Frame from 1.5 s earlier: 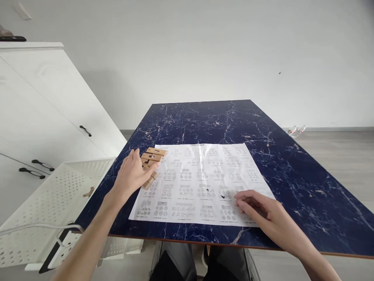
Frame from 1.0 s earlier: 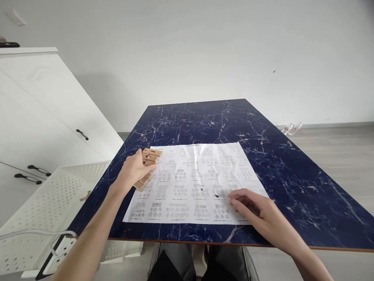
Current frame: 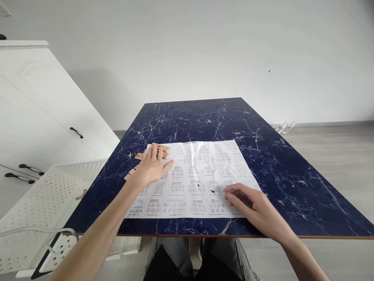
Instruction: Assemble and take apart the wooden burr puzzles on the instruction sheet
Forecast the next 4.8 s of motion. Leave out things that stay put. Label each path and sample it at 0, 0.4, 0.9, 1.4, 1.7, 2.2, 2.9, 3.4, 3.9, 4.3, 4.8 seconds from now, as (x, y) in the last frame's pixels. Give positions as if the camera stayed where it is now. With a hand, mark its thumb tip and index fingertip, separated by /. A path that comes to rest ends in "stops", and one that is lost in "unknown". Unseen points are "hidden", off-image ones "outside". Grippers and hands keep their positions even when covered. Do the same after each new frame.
flat slotted wooden piece marked 3: (141, 157) (141, 157) (145, 158) (164, 161) (174, 166) (182, 175) (181, 175) (183, 167) (183, 163) (181, 167) (185, 158)
flat slotted wooden piece marked 2: (160, 148) (161, 148) (161, 148) (180, 154) (192, 164) (199, 171) (200, 170) (205, 167) (201, 154) (204, 153) (206, 152)
flat slotted wooden piece marked 1: (161, 154) (160, 154) (161, 154) (179, 162) (190, 173) (193, 176) (190, 173) (187, 164) stops
left hand: (174, 161)/(160, 147) (177, 162)/(160, 148) (181, 163)/(163, 147) (195, 179)/(182, 155) (201, 193)/(196, 164) (193, 188)/(186, 156) (188, 187)/(184, 160) (192, 177)/(188, 152) (191, 175)/(186, 148) (187, 169)/(181, 161) (185, 160)/(183, 170)
right hand: (228, 195)/(224, 195) (228, 195)/(224, 195) (228, 196)/(224, 196) (228, 195)/(224, 195) (228, 196)/(224, 196) (212, 189)/(206, 175) (195, 188)/(188, 161) (200, 181)/(201, 158) (202, 161)/(199, 148) (201, 154)/(196, 152) (206, 146)/(199, 153)

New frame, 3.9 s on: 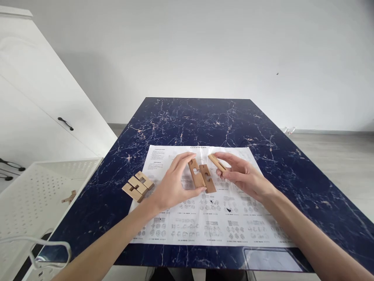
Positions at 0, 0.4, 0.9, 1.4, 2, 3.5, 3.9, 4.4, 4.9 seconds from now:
flat slotted wooden piece marked 3: (196, 174) (192, 176) (200, 169) (207, 173) (208, 171) (208, 171) (211, 169) (211, 168) (207, 162)
flat slotted wooden piece marked 2: (218, 163) (222, 162) (224, 162) (215, 164) (215, 165) (212, 167) (207, 168) (205, 171) (201, 166)
left hand: (205, 189)/(199, 155) (199, 179)/(191, 168) (200, 170)/(195, 182) (209, 177)/(207, 187) (210, 176)/(209, 184) (208, 173)/(207, 185) (205, 172)/(205, 184) (205, 171)/(205, 182) (202, 168)/(202, 180)
right hand: (221, 173)/(215, 156) (220, 164)/(211, 161) (226, 154)/(216, 162) (215, 171)/(203, 156) (211, 176)/(205, 155) (211, 176)/(205, 157) (211, 179)/(202, 157) (208, 183)/(201, 158) (213, 181)/(202, 163)

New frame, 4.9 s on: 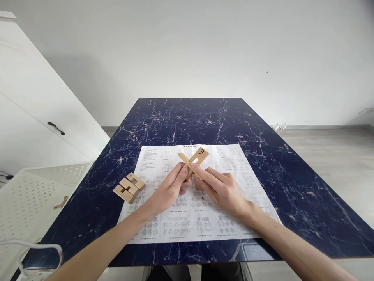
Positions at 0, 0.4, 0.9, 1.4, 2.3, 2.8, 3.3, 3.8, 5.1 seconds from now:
flat slotted wooden piece marked 3: (195, 162) (193, 157) (183, 152) (184, 156) (180, 150) (182, 151) (184, 151) (178, 151) (180, 152)
flat slotted wooden piece marked 2: (190, 165) (189, 163) (183, 157) (185, 161) (180, 155) (182, 157) (184, 157) (179, 155) (180, 157)
flat slotted wooden piece marked 1: (199, 183) (199, 183) (199, 174) (205, 171) (206, 149) (210, 146) (197, 168) (186, 170) (206, 154)
left hand: (190, 167)/(191, 179) (188, 164)/(188, 176) (186, 160)/(190, 167) (192, 167)/(196, 168) (184, 160)/(190, 165) (185, 161)/(190, 168) (186, 161)/(190, 170) (182, 159)/(187, 164) (182, 160)/(187, 167)
right hand: (202, 180)/(190, 162) (202, 178)/(196, 163) (200, 179)/(200, 172) (203, 172)/(204, 175) (212, 156)/(208, 163) (217, 154)/(208, 152) (212, 157)/(210, 161) (194, 181)/(184, 165) (209, 159)/(206, 165)

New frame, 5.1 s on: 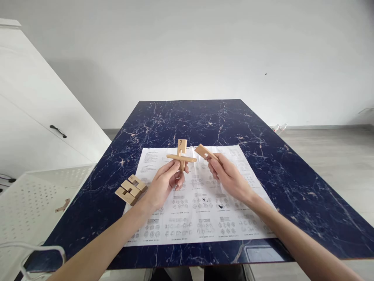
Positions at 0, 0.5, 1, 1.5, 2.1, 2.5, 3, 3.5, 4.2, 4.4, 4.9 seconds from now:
flat slotted wooden piece marked 3: (181, 153) (187, 155) (188, 156) (189, 156) (189, 156) (193, 159) (195, 167) (194, 169) (196, 165) (197, 167) (198, 169)
flat slotted wooden piece marked 2: (181, 158) (183, 161) (183, 162) (183, 162) (182, 162) (188, 166) (195, 174) (195, 175) (196, 172) stops
flat slotted wooden piece marked 1: (207, 155) (201, 165) (197, 169) (198, 169) (197, 168) (195, 171) (196, 174) (195, 174) (194, 170) stops
left hand: (183, 161)/(188, 168) (187, 165)/(190, 173) (191, 170)/(192, 177) (191, 169)/(191, 180) (191, 169)/(194, 175) (192, 174)/(198, 179) (195, 182)/(200, 192) (196, 182)/(198, 193) (195, 174)/(194, 188) (195, 179)/(194, 194) (199, 181)/(204, 196)
right hand: (210, 160)/(207, 166) (208, 167)/(198, 167) (207, 168)/(196, 165) (208, 169)/(197, 164) (208, 169)/(198, 164) (207, 170)/(198, 164) (205, 173)/(203, 181) (205, 175)/(204, 186) (205, 172)/(202, 180) (206, 173)/(202, 181) (207, 169)/(202, 179)

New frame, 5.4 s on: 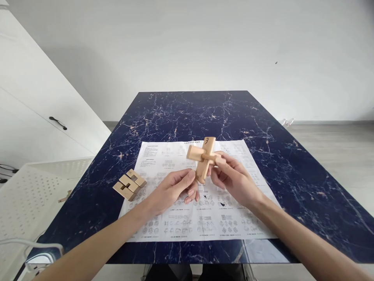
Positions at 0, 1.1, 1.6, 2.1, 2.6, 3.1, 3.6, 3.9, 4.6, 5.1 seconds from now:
flat slotted wooden piece marked 3: (205, 159) (253, 145) stops
flat slotted wooden piece marked 2: (206, 158) (253, 144) stops
flat slotted wooden piece marked 1: (203, 155) (252, 143) stops
pale notched wooden block: (123, 190) hidden (121, 193) (176, 177) (185, 166) (183, 164) (171, 151) (174, 161) (187, 156) (196, 160)
pale notched wooden block: (129, 183) (129, 183) (126, 187) (177, 171) (194, 166) (191, 164) (191, 164) (191, 164) (191, 164) hidden
pale notched wooden block: (136, 178) (136, 178) (133, 179) (179, 161) (200, 163) (199, 166) (209, 156) (220, 154) (212, 150) (198, 167)
left hand: (197, 172)/(203, 187) (156, 177)/(150, 167) (143, 186)/(126, 168) (187, 177)/(177, 153) (201, 179)/(192, 150) (195, 178)/(189, 151) (171, 139)/(179, 155) (176, 141)/(181, 166) (192, 161)/(194, 165) (203, 171)/(207, 173)
right hand: (215, 157)/(207, 162) (206, 161)/(207, 170) (204, 165)/(206, 173) (206, 162)/(207, 170) (205, 162)/(206, 166) (197, 176)/(196, 159) (213, 158)/(205, 151) (229, 140)/(215, 156) (216, 151)/(206, 160) (202, 169)/(203, 162)

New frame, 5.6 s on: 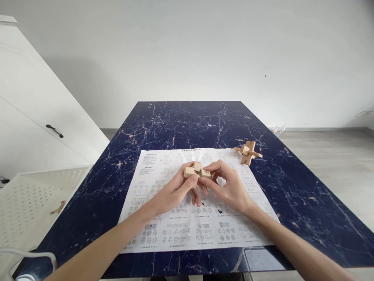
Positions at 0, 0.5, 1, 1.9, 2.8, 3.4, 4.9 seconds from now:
pale notched wooden block: (197, 169) (197, 172) (195, 179) (199, 177) (198, 176) (195, 171) (174, 153)
pale notched wooden block: (198, 173) (198, 173) (197, 174) (198, 172) (198, 171) (194, 166) (173, 150)
left hand: (198, 175)/(203, 168) (202, 179)/(202, 169) (196, 171)/(202, 172) (206, 192)/(202, 168) (206, 189)/(202, 170) (202, 180)/(197, 163) (184, 157)/(174, 147)
right hand: (200, 177)/(204, 174) (201, 177)/(205, 176) (200, 179)/(204, 177) (204, 174)/(204, 176) (203, 172)/(204, 177) (201, 171)/(201, 170) (188, 187)/(182, 178)

